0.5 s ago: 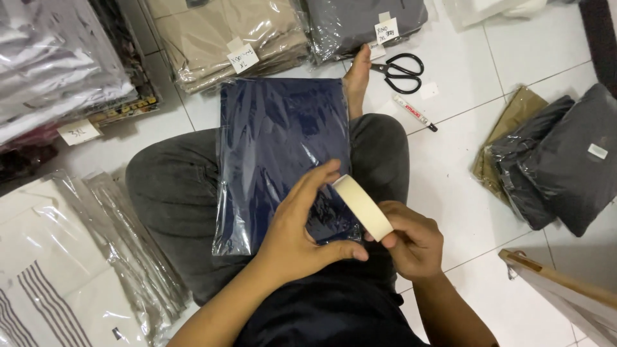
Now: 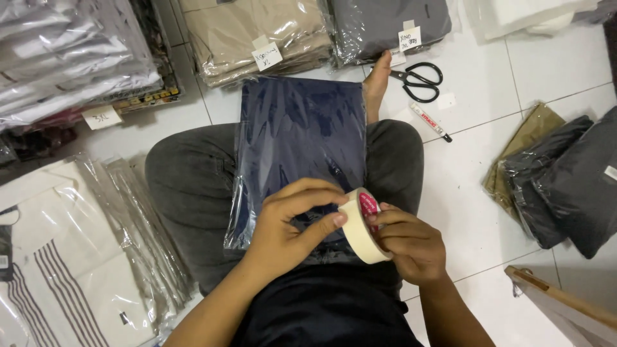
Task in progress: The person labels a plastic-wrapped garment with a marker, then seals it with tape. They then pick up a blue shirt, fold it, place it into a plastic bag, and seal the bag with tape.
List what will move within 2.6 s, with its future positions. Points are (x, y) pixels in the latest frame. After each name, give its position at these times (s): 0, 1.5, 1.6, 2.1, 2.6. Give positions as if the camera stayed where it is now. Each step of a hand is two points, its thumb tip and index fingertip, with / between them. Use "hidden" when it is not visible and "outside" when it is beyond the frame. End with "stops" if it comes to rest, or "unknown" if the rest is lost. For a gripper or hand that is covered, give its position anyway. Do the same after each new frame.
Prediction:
roll of masking tape: (364, 226) (348, 226) (347, 229) (348, 236) (340, 251)
black scissors: (415, 81) (415, 81) (415, 81) (415, 81) (414, 96)
left hand: (343, 221)/(345, 204) (342, 213)/(339, 207) (343, 218)/(338, 212) (339, 224)/(337, 224) (332, 226)/(328, 222)
right hand: (382, 242)/(382, 253) (429, 164)/(447, 142) (429, 159)/(445, 139) (437, 117)/(440, 100) (425, 109)/(422, 83)

